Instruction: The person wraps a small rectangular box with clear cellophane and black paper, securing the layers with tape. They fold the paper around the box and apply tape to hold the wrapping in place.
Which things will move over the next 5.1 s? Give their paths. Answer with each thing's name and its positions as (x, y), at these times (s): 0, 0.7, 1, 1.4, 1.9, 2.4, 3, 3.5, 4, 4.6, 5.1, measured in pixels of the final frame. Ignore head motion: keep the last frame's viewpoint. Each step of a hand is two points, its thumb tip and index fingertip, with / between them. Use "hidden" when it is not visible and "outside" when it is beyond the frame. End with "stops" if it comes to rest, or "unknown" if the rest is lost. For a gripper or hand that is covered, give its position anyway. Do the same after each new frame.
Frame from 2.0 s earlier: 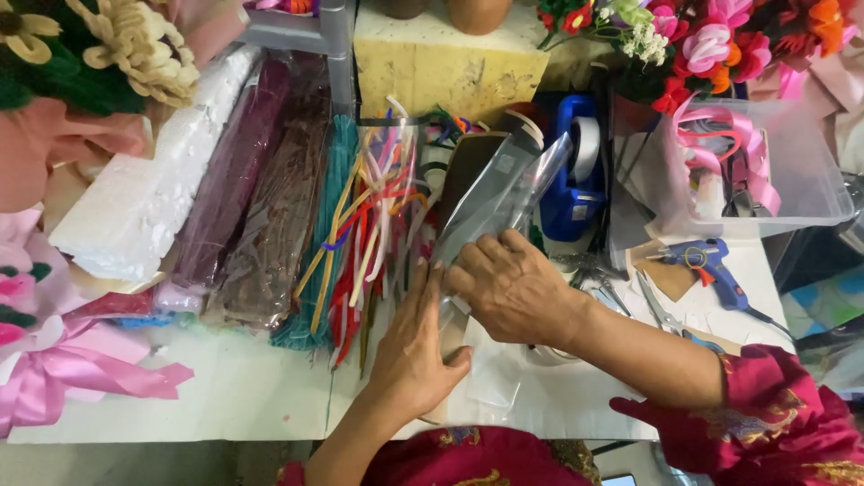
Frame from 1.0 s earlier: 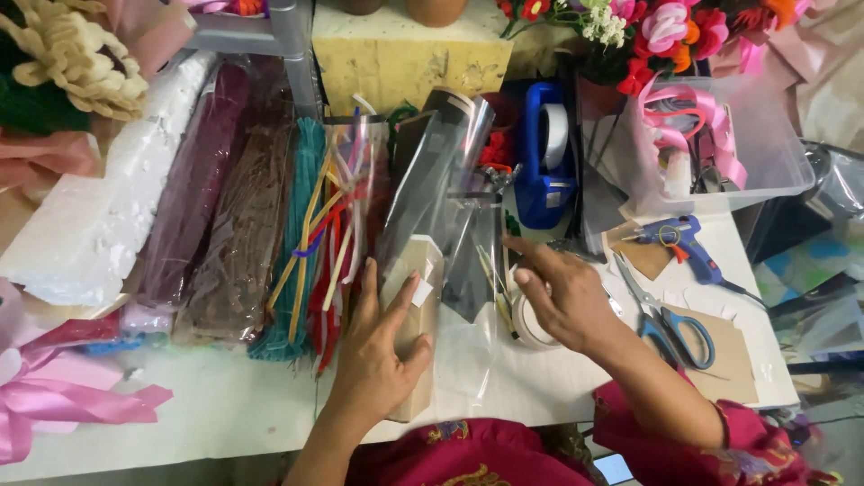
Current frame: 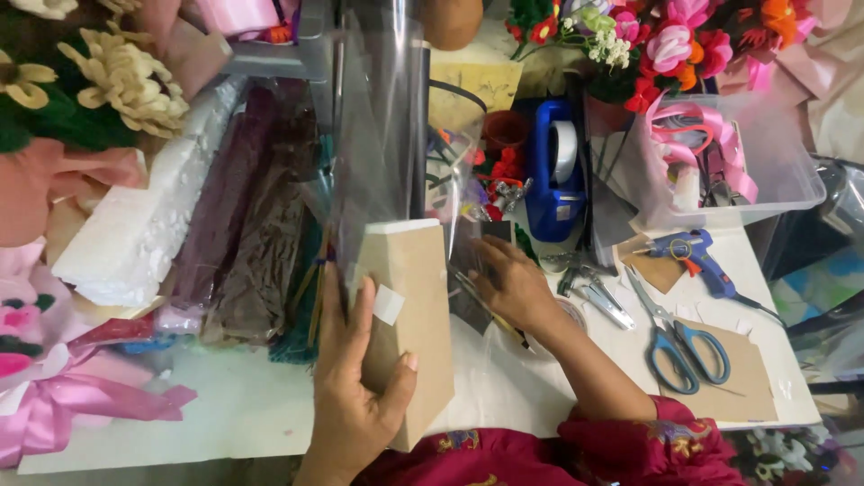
cardboard box with black paper and cellophane wrap: (402, 277) (468, 269) (469, 267) (476, 272) (472, 275) (487, 265) (478, 265) (472, 263) (482, 260) (468, 252) (467, 252)
small white tape backing piece: (387, 305) (426, 296) (426, 296) (451, 298) (451, 297) (447, 302) (426, 303) (426, 298) (433, 295) hidden hidden
left hand: (408, 355)/(364, 281) (433, 301)/(392, 245) (435, 295)/(398, 243) (441, 291)/(443, 259) (456, 304)/(424, 251) (434, 306)/(425, 303) (432, 308)/(425, 303) (429, 299)/(426, 303) (430, 300)/(431, 292) (418, 296)/(416, 288) (417, 292)/(418, 287)
right hand: (474, 274)/(472, 239) (488, 326)/(486, 271) (489, 325)/(496, 273) (501, 324)/(492, 281) (502, 323)/(485, 282) (508, 324)/(520, 264) (496, 333)/(531, 266) (491, 331)/(536, 267) (497, 326)/(535, 261) (485, 323)/(535, 256) (484, 323)/(534, 257)

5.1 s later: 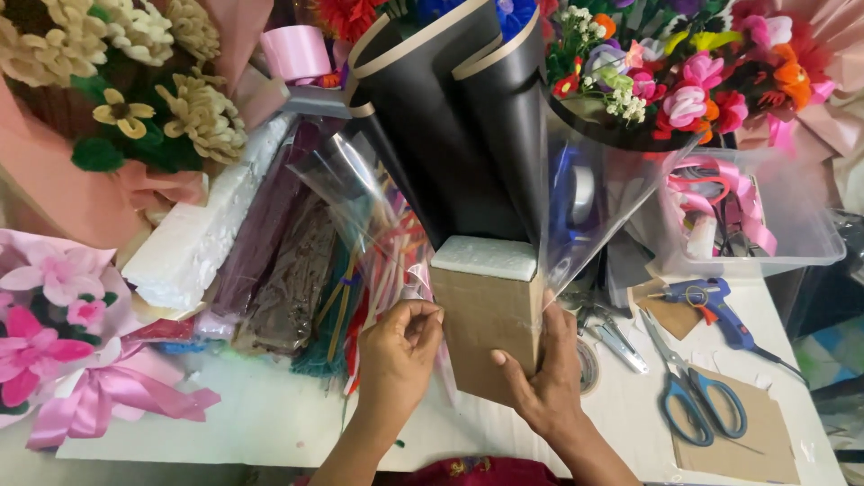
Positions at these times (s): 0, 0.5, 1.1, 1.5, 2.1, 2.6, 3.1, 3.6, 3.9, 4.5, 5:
cardboard box with black paper and cellophane wrap: (486, 283) (492, 285) (496, 288) (496, 280) (499, 270) (508, 262) (504, 262) (513, 259) (516, 256) (511, 258) (524, 254)
small white tape backing piece: hidden hidden hidden hidden hidden (461, 285) (465, 284) (468, 282) (472, 275) stops
left hand: (437, 319)/(438, 314) (440, 320)/(441, 319) (449, 322)/(447, 319) (449, 313)/(448, 311) (455, 298)/(454, 292) (461, 290)/(460, 283) (458, 288)/(459, 285) (457, 285)/(459, 283) (474, 278)/(467, 274) (468, 270)/(466, 276) (468, 270)/(468, 277)
right hand: (499, 353)/(550, 293) (508, 355)/(560, 297) (510, 360)/(566, 306) (510, 354)/(560, 298) (509, 338)/(562, 286) (516, 327)/(567, 275) (512, 325)/(562, 275) (523, 319)/(567, 271) (523, 317)/(571, 268) (518, 320)/(567, 270) (539, 307)/(560, 266)

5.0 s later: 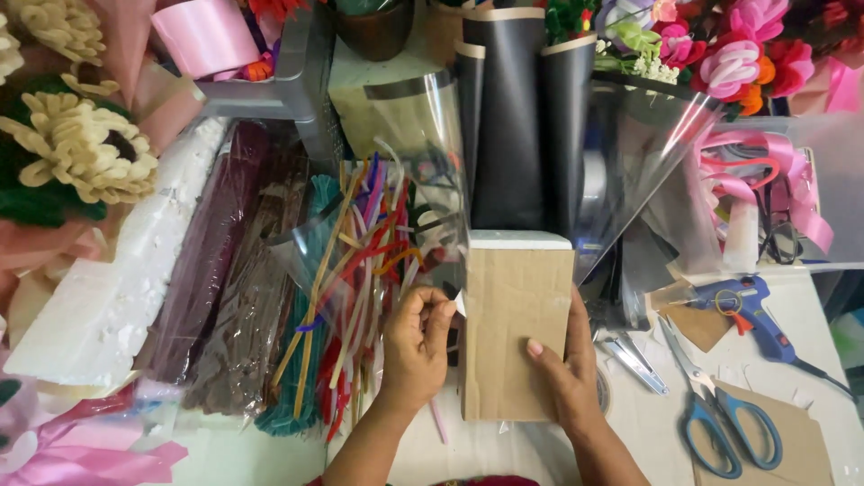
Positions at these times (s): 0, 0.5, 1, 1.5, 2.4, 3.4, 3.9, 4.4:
cardboard box with black paper and cellophane wrap: (517, 273) (537, 272) (527, 278) (505, 285) (496, 281) (597, 279) (610, 255) (611, 266)
small white tape backing piece: (460, 302) (450, 279) hidden hidden hidden (450, 313) stops
left hand: (447, 304)/(449, 308) (444, 286)/(442, 293) (505, 366)/(459, 262) (499, 371)/(441, 273) (501, 366)/(432, 272) (509, 446)/(483, 334) unknown
right hand: (534, 344)/(562, 282) (567, 334)/(554, 289) (547, 338)/(545, 288) (529, 319)/(531, 316) (511, 363)/(506, 377) (636, 386)/(618, 344) (647, 365)/(625, 324) (644, 369)/(620, 328)

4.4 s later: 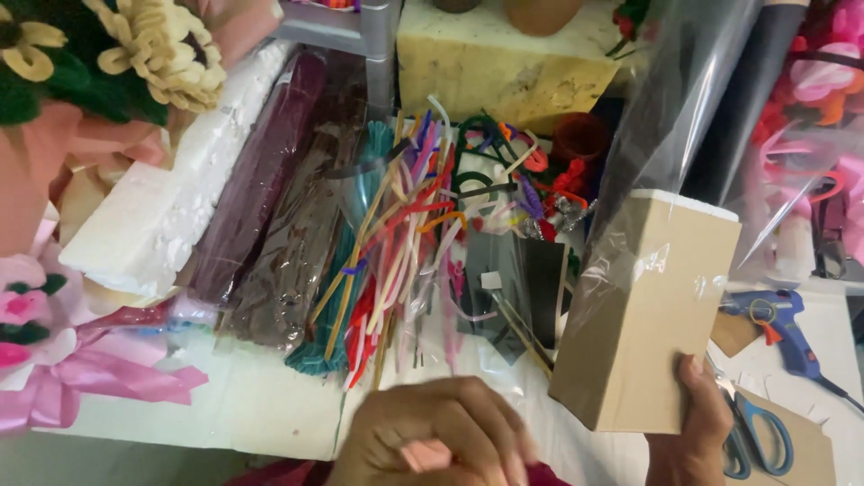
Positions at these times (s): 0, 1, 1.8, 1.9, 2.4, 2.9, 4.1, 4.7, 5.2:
cardboard box with black paper and cellophane wrap: (664, 254) (675, 253) (563, 234) (558, 234) (544, 234) (548, 230) (533, 236) stops
clear cellophane cone with black trim: (375, 213) (370, 219) (354, 180) (351, 180) (345, 184) (344, 185) (374, 181) (384, 178) (387, 178)
left hand: (452, 452)/(498, 469) (415, 332)/(405, 293) (417, 286)/(336, 230) (417, 281)/(319, 227) (407, 256)/(363, 199) (416, 245)/(384, 195) (432, 242)/(418, 195) (443, 245)/(436, 204) (447, 244)/(440, 201)
right hand: (687, 358)/(659, 317) (674, 371)/(666, 314) (586, 338)/(589, 267) (579, 337)/(589, 264) (563, 334)/(586, 265) (558, 328)/(586, 262) (541, 331)/(585, 261) stops

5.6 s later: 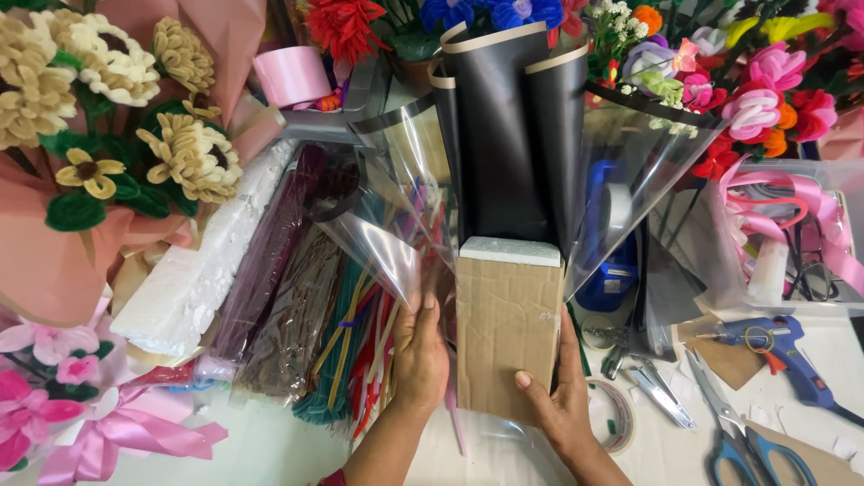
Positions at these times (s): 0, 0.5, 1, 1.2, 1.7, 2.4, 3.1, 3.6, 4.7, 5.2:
clear cellophane cone with black trim: (378, 246) (389, 245) (392, 244) (394, 244) (395, 248) (398, 245) (401, 244) (402, 241) (402, 249) (387, 260)
left hand: (431, 299)/(422, 256) (434, 297)/(435, 258) (437, 301)/(429, 258) (437, 300)/(428, 257) (441, 302)/(432, 259) (447, 298)/(433, 253) (447, 296)/(437, 253) (449, 294)/(440, 252) (459, 307)/(446, 262) (474, 322)/(436, 260)

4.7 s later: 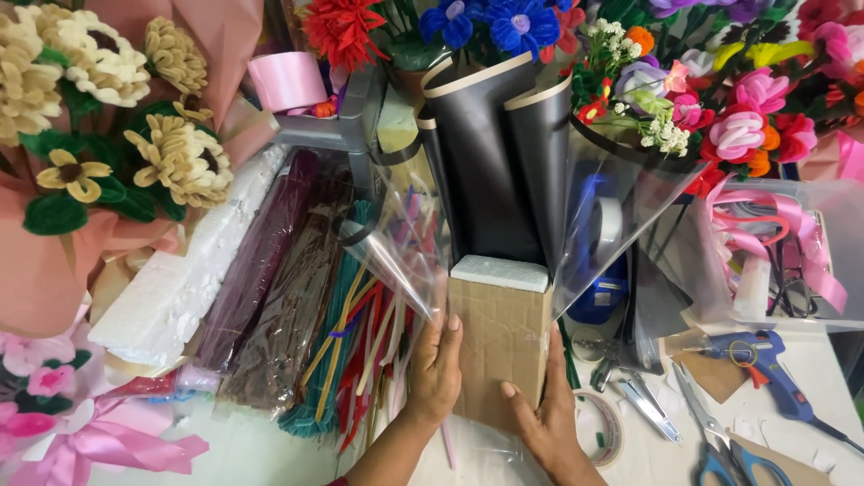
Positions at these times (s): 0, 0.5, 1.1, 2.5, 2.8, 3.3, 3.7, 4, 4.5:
cardboard box with black paper and cellophane wrap: (499, 297) (493, 301) (488, 310) (478, 329) (472, 337) (465, 326) (477, 323) (487, 325) (486, 324)
clear cellophane cone with black trim: (396, 259) (381, 270) (412, 250) (468, 239) (472, 252) (479, 263) (491, 261) (500, 267) (501, 266)
left hand: (452, 319)/(439, 272) (467, 334)/(429, 271) (488, 340)/(425, 269) (467, 344)/(459, 313) (464, 353)/(459, 315) (474, 344)/(467, 309) (482, 336)/(474, 302) (491, 335)/(482, 300) (492, 338)/(486, 300)
right hand: (509, 384)/(558, 326) (505, 385)/(551, 324) (504, 380)/(525, 327) (519, 391)/(485, 383) (509, 393)/(475, 376) (494, 384)/(473, 379) (502, 375)/(482, 348) (517, 375)/(508, 335) (490, 344)/(490, 290)

